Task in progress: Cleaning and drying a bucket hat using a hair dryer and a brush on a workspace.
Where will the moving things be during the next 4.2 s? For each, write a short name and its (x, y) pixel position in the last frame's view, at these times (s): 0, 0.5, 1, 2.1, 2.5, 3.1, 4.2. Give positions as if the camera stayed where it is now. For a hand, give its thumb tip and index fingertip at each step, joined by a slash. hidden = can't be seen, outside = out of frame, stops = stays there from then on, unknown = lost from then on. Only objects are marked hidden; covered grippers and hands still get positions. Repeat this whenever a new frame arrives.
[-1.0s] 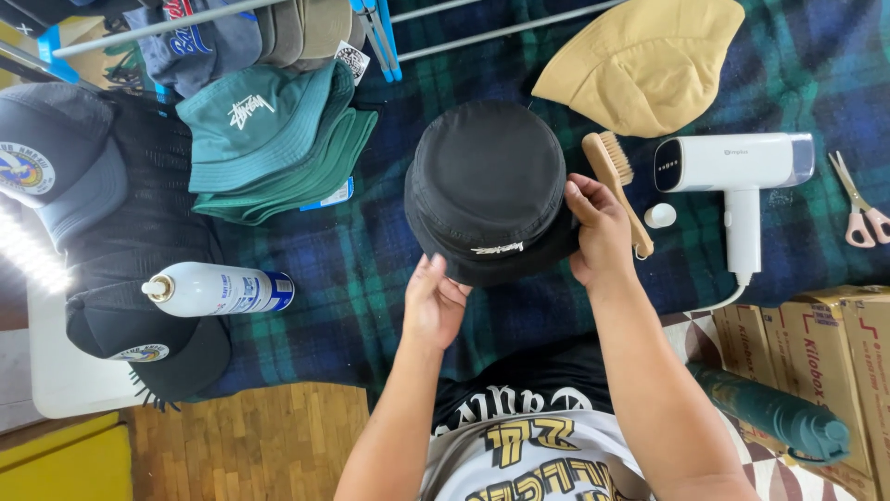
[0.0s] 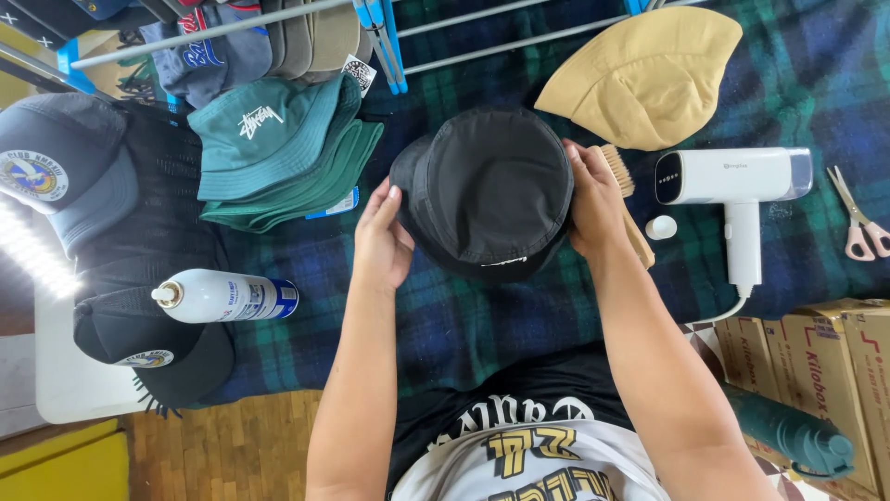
black bucket hat with white logo: (484, 195) (498, 174) (485, 189) (485, 392) (506, 349) (489, 340) (492, 344)
left hand: (395, 189)/(397, 172) (399, 212)/(410, 202) (330, 247)/(398, 188) (432, 350)/(464, 323) (501, 414)/(518, 376) (492, 434)/(487, 406) (428, 365)/(450, 339)
right hand: (569, 144)/(561, 138) (604, 144)/(585, 142) (600, 209)/(593, 170) (597, 375)/(517, 296) (551, 319)/(536, 280) (535, 291)/(521, 271) (582, 286)/(553, 273)

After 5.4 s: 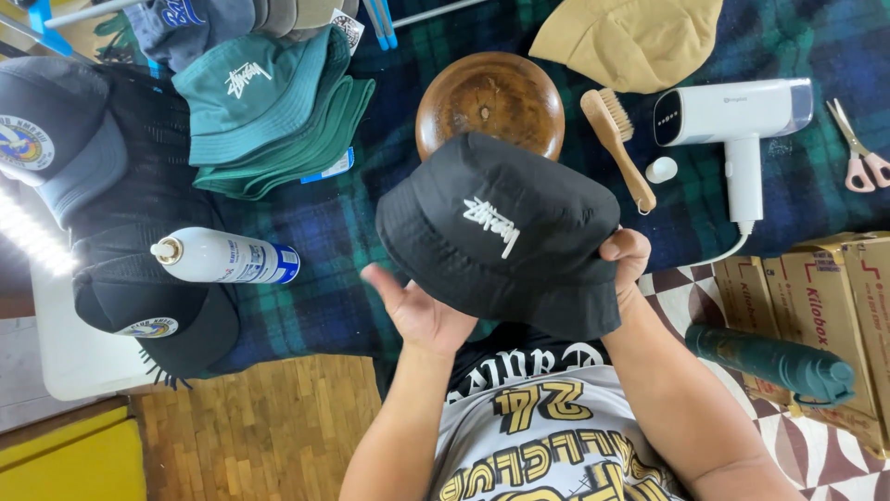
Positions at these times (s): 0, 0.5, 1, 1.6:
black bucket hat with white logo: (501, 234) (502, 234) (499, 246) (469, 242)
left hand: (369, 272)/(430, 227) (445, 247)/(439, 225) (451, 267)/(457, 248) (411, 262)/(417, 244)
right hand: (606, 265)/(561, 217) (615, 267)/(584, 224) (558, 248)/(529, 224) (555, 276)/(517, 233)

